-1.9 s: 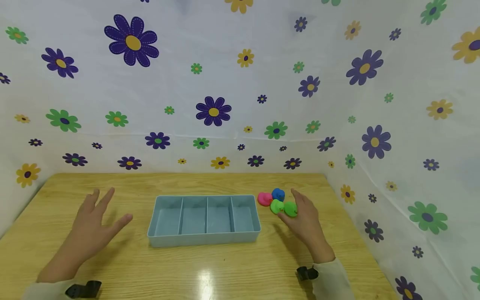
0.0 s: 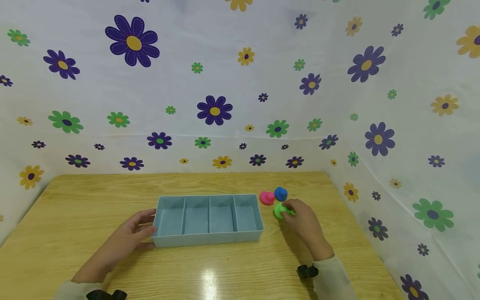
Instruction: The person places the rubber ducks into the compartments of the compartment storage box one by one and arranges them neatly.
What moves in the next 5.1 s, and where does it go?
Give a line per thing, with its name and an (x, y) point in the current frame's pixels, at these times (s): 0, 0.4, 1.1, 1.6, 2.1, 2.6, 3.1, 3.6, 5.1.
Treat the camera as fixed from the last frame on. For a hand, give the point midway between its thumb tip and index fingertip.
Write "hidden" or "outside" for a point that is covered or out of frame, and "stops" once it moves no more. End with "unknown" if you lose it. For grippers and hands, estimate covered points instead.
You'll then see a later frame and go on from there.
green rubber duck: (281, 211) (275, 199) (194, 200) (169, 208) (169, 218) (171, 220) stops
right hand: (282, 208) (276, 199) (199, 199) (172, 206) (170, 214) (172, 215) (171, 216) (174, 210) (296, 204)

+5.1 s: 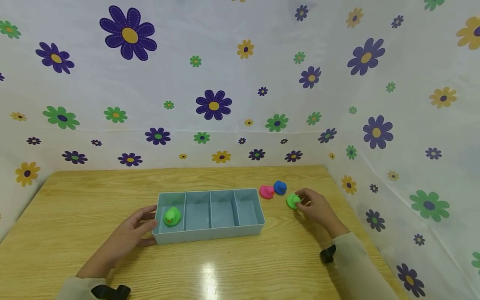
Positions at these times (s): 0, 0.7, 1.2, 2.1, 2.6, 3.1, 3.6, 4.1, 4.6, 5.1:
green rubber duck: (293, 201) (293, 202) (293, 203) (293, 201) (288, 194) (276, 190) (248, 189) (211, 198) (199, 206) (198, 212)
right hand: (295, 198) (294, 200) (295, 200) (295, 198) (291, 193) (279, 190) (252, 190) (217, 199) (203, 205) (201, 209)

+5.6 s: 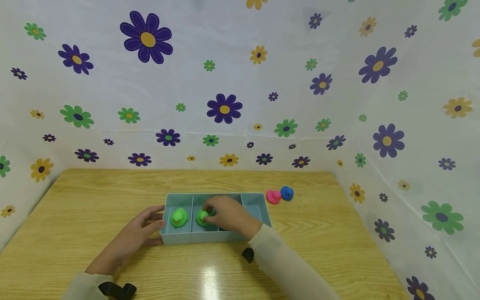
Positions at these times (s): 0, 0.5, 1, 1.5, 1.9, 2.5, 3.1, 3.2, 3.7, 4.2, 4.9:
blue rubber duck: (287, 193) (287, 193) (287, 193) (286, 193) (286, 193) (286, 193) (287, 194) (286, 194) (286, 194) (292, 189) (270, 187)
right hand: (206, 215) (211, 207) (254, 188) (287, 187) (288, 188) (288, 190) (287, 190) (288, 191) (287, 191) (292, 188) (271, 187)

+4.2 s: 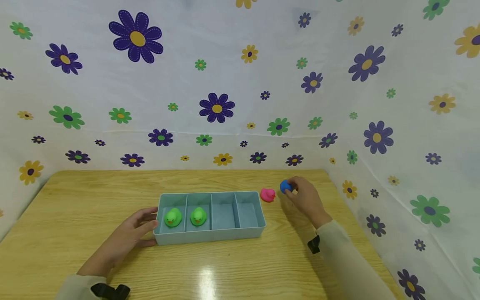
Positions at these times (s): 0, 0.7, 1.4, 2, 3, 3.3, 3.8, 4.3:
blue rubber duck: (286, 187) (263, 185) (241, 195) (228, 205) (223, 215) stops
right hand: (285, 186) (265, 185) (243, 196) (231, 203) (224, 212) (224, 213) (224, 210) (253, 188)

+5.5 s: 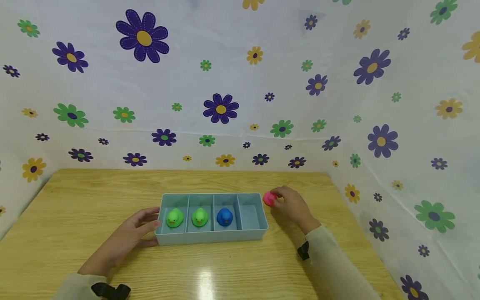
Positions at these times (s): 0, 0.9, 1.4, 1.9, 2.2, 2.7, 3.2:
pink rubber duck: (269, 198) (272, 197) (268, 191) (258, 197) (254, 204) (252, 214) (251, 216)
right hand: (272, 195) (273, 194) (271, 190) (261, 197) (256, 205) (253, 212) (250, 213)

